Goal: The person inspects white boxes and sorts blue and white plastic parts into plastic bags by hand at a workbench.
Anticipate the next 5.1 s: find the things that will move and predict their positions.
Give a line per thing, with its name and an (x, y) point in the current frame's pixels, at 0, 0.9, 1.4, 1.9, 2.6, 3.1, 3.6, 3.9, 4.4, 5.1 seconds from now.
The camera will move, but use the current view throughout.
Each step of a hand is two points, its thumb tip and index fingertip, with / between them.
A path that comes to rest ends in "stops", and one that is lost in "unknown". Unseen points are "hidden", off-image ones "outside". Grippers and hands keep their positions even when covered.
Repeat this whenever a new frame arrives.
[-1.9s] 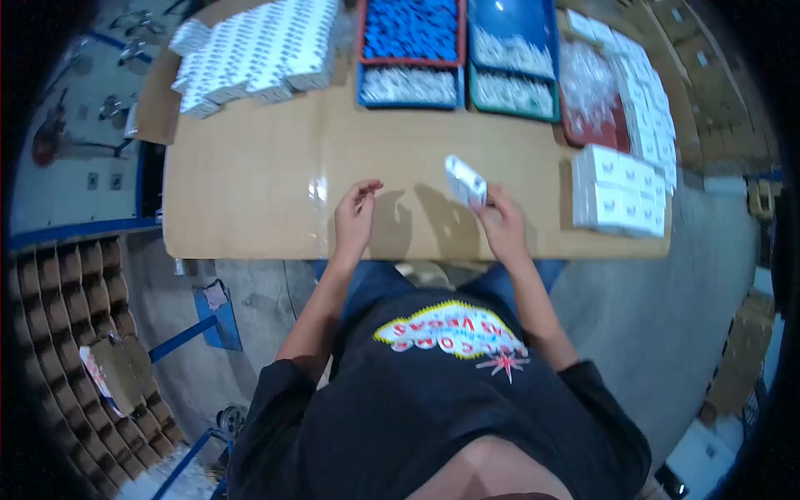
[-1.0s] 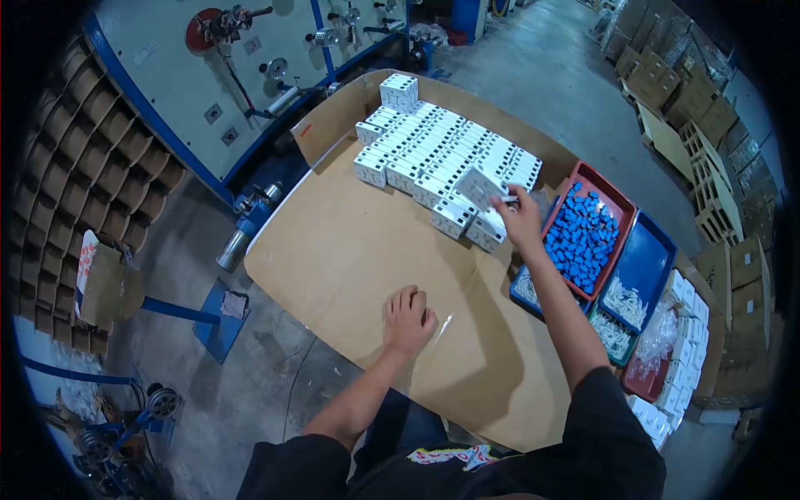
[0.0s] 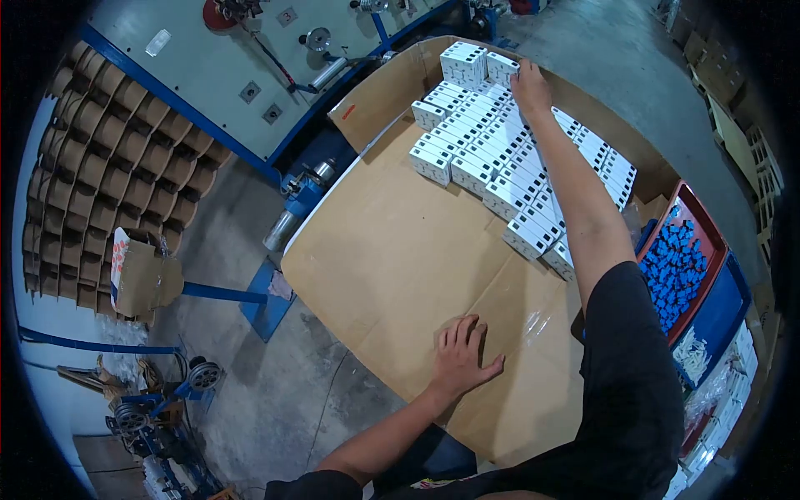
left hand: (500, 357)/(483, 325) (503, 357)/(485, 325) (503, 355)/(484, 324) (501, 359)/(483, 327) (497, 360)/(486, 338) (511, 440)/(513, 424) (545, 496)/(558, 492) (576, 490)/(590, 479) (577, 488)/(593, 469) (569, 488)/(585, 469)
right hand: (513, 74)/(520, 63) (496, 73)/(504, 64) (474, 83)/(484, 79) (481, 98)/(489, 89) (505, 478)/(503, 467) outside/(548, 498) (676, 496)/(680, 489) (713, 452)/(716, 448) unknown

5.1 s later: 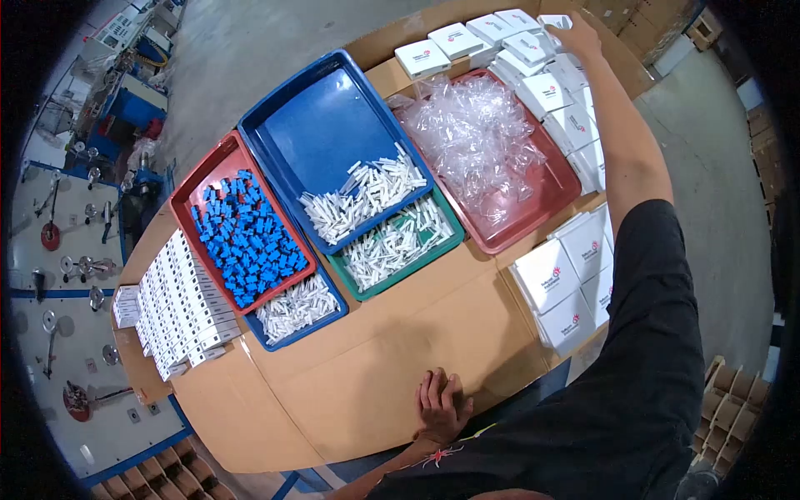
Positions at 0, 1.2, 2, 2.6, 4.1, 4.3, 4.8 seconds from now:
small white printed box: (555, 21) outside outside outside (397, 466) (395, 447) (388, 443)
left hand: (471, 400)/(453, 378) (435, 499)/(432, 470) outside outside/(388, 475) (386, 466)/(386, 432) (376, 452)/(394, 425) (372, 449)/(382, 427)
right hand: (546, 29)/(566, 17) outside outside outside/(406, 492) (418, 494)/(389, 455) (421, 460)/(390, 438) (416, 429)/(408, 417)

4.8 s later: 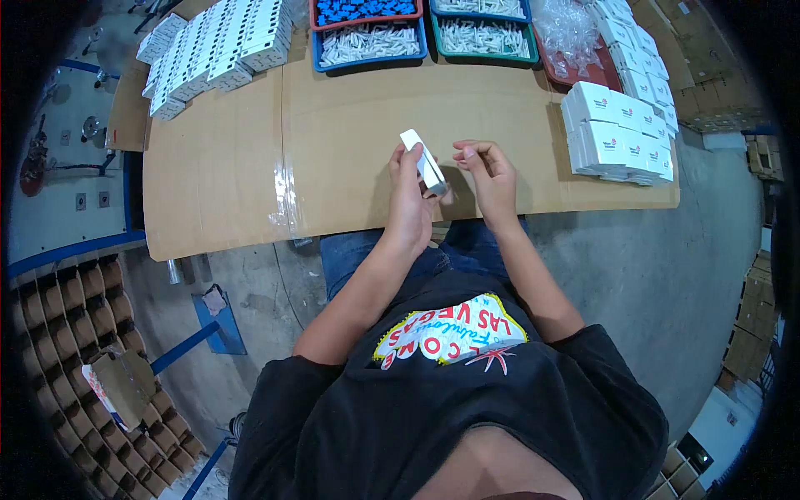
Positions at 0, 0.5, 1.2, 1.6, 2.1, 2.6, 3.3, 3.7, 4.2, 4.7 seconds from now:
small white printed box: (425, 164) (438, 168) (441, 161) (441, 163) (438, 164) (436, 165) (423, 161) (420, 158) (434, 164) (425, 180)
left hand: (414, 149)/(422, 150) (407, 147)/(437, 146) (435, 150)/(453, 151) (439, 152)/(448, 146) (435, 156)/(443, 146) (434, 155)/(442, 148) (446, 178)/(416, 143) (453, 189)/(402, 136) (462, 202)/(410, 134) (416, 153)/(434, 155)
right hand: (470, 148)/(460, 142) (434, 185)/(434, 140) (439, 190)/(440, 137) (452, 188)/(446, 139) (455, 184)/(443, 142) (453, 181)/(440, 144) (450, 180)/(436, 137) (430, 203)/(432, 148) (434, 198)/(438, 149) (416, 214)/(426, 150)

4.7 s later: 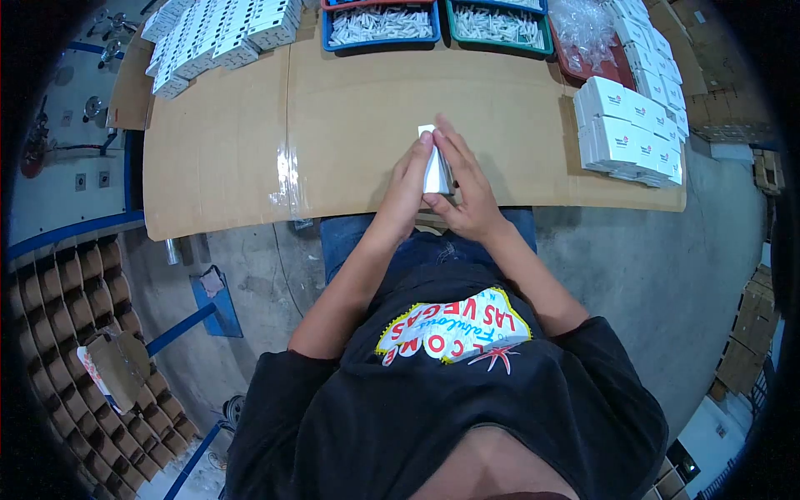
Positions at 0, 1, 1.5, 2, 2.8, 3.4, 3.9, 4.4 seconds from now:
small white printed box: (435, 162) (452, 160) (447, 159) (430, 162) (445, 158) (441, 156) stops
left hand: (428, 134)/(444, 138) (442, 148)/(464, 150) (441, 147)/(456, 148) (417, 146)/(428, 139) (429, 147)/(455, 153) stops
right hand: (423, 197)/(438, 132) (467, 191)/(456, 134) (473, 187)/(451, 134) (428, 190)/(431, 132) (430, 185)/(440, 130) (438, 177)/(441, 136) stops

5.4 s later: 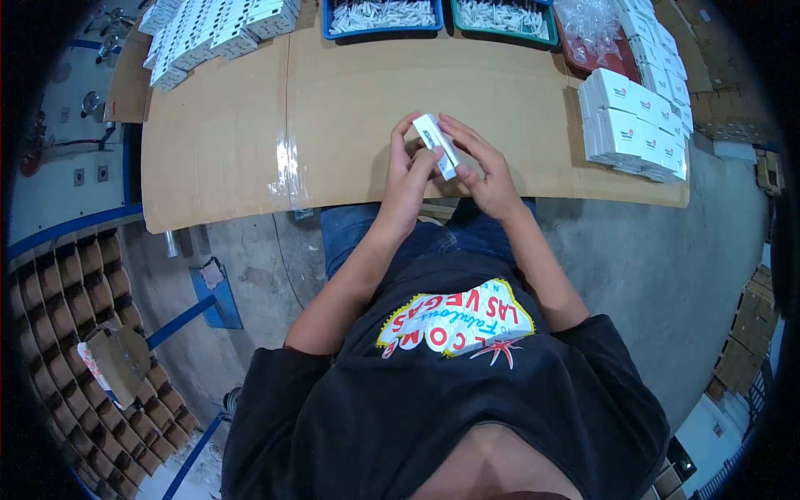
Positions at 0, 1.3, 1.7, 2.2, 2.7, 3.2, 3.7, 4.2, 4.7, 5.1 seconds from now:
small white printed box: (438, 146) (416, 146) (408, 147) (414, 150) (414, 149) (418, 153) (453, 155) (431, 161) (426, 161) (448, 148)
left hand: (437, 147)/(421, 120) (417, 138)/(432, 140) (403, 140)/(422, 143) (409, 143)/(428, 150) (411, 142)/(430, 151) (425, 162)/(400, 110) (417, 139)/(409, 111) (416, 128)/(427, 109) (420, 132)/(419, 101) (436, 141)/(444, 133)
right hand: (451, 168)/(443, 127) (432, 176)/(426, 134) (423, 174)/(420, 140) (431, 173)/(426, 143) (430, 176)/(427, 143) (467, 134)/(454, 136) (447, 151)/(442, 121) (421, 199)/(430, 132) (421, 213)/(428, 129) (437, 203)/(461, 109)

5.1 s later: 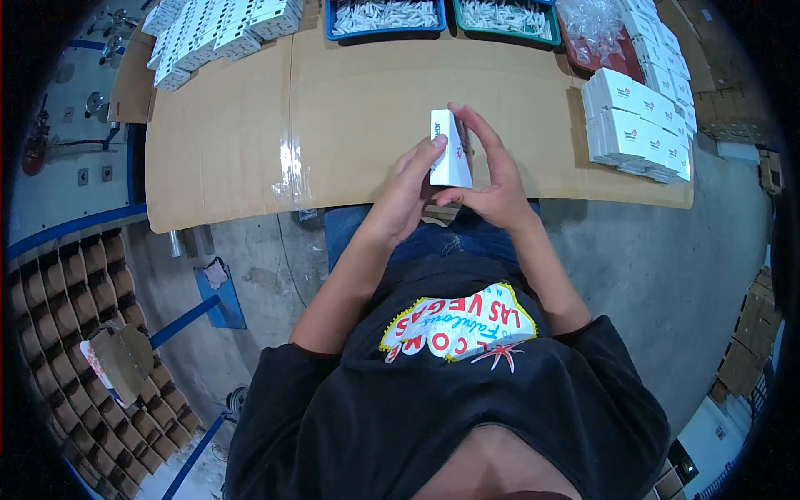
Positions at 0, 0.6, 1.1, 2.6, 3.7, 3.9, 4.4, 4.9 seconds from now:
small white printed box: (450, 149) (454, 152) (422, 140) (434, 154) (438, 154) (437, 155) (436, 146) (425, 147)
left hand: (438, 142)/(446, 134) (462, 190)/(440, 110) (421, 133)/(439, 137) (449, 159)/(416, 116) (422, 133)/(453, 139) (421, 135)/(452, 142) (423, 137)/(446, 138) (437, 152)/(408, 108)
right hand: (439, 204)/(463, 109) (458, 146)/(451, 116) (437, 175)/(435, 129) (463, 132)/(446, 127) (427, 179)/(438, 126) (432, 175)/(437, 125) (439, 174)/(437, 121) (438, 174)/(434, 131)

